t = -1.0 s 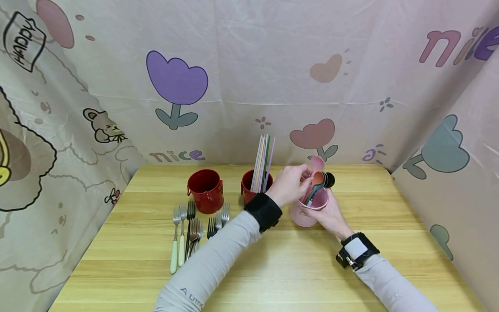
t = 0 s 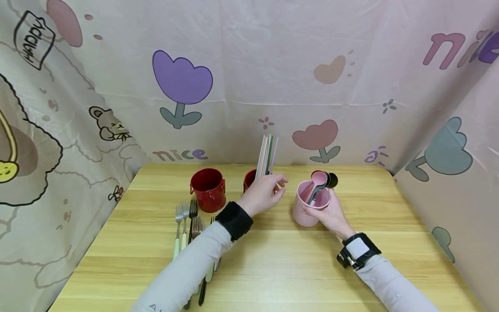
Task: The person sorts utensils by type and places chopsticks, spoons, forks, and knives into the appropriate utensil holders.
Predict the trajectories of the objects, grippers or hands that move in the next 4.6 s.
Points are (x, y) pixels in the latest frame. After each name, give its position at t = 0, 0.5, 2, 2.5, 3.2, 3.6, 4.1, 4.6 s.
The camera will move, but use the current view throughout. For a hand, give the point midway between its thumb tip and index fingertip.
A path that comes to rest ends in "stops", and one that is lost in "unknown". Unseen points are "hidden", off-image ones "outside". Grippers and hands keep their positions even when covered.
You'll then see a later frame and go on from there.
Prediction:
fork with pale green handle: (178, 237) (178, 237) (178, 237) (178, 237) (178, 237) (167, 240) (164, 241) (166, 230)
left hand: (282, 187) (246, 184) (169, 208) (167, 233) (172, 236) (170, 237) (168, 237) (165, 225)
right hand: (307, 198) (306, 192) (255, 221) (221, 206) (203, 186) (200, 186) (202, 185) (207, 186)

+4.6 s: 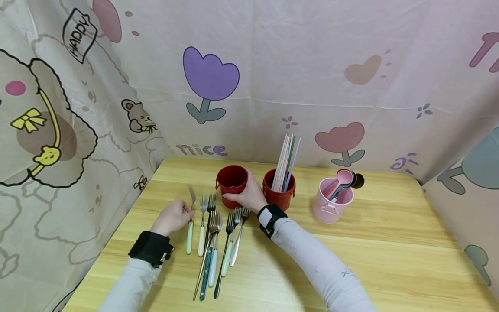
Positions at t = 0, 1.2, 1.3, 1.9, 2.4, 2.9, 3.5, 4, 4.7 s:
fork with pale green handle: (191, 221) (204, 159) (210, 156) (234, 166) (245, 175) stops
left hand: (185, 217) (197, 155) (203, 152) (229, 163) (219, 169) (193, 192) (192, 220) stops

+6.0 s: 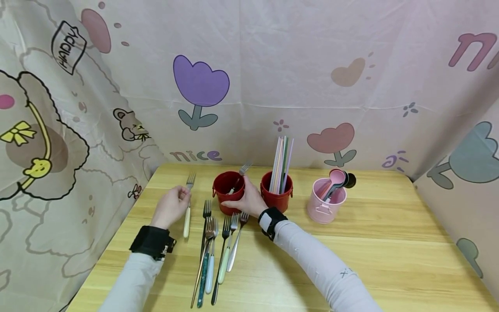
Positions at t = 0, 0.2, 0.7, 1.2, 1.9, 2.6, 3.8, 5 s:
fork with cream handle: (189, 206) (191, 193) (204, 169) (219, 162) (229, 172) (234, 177) stops
left hand: (183, 196) (186, 184) (200, 161) (215, 152) (227, 168) (202, 183) (201, 248) (198, 245)

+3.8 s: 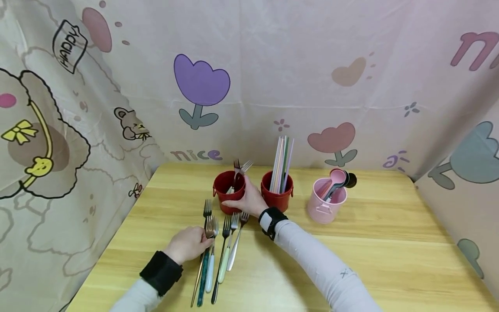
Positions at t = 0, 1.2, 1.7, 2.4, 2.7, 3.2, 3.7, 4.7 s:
copper fork: (202, 260) (201, 257) (200, 248) (207, 211) (211, 183) (222, 156) (233, 165) (233, 171)
left hand: (201, 247) (198, 244) (196, 235) (203, 195) (206, 170) (216, 143) (229, 156) (217, 174)

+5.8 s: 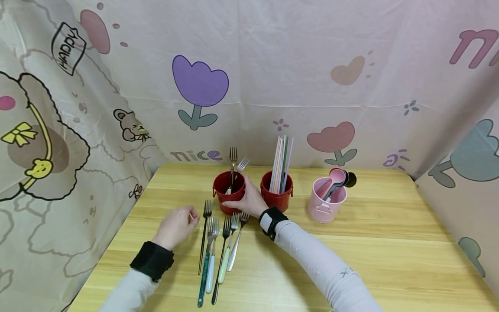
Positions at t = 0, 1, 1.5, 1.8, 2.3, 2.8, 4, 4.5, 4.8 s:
black fork: (204, 235) (204, 235) (201, 236) (201, 236) (201, 236) (200, 230) (200, 188) (209, 162) (216, 153)
left hand: (190, 222) (196, 233) (193, 234) (194, 233) (194, 232) (192, 226) (193, 187) (202, 161) (210, 152)

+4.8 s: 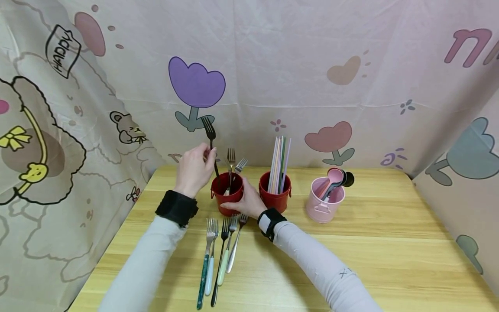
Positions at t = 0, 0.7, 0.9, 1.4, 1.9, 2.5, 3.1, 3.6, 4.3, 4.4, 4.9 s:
black fork: (214, 154) (223, 168) (224, 174) stops
left hand: (207, 154) (216, 168) (216, 172) (206, 178) (200, 190) (192, 211) (192, 236) (197, 253) (201, 258) stops

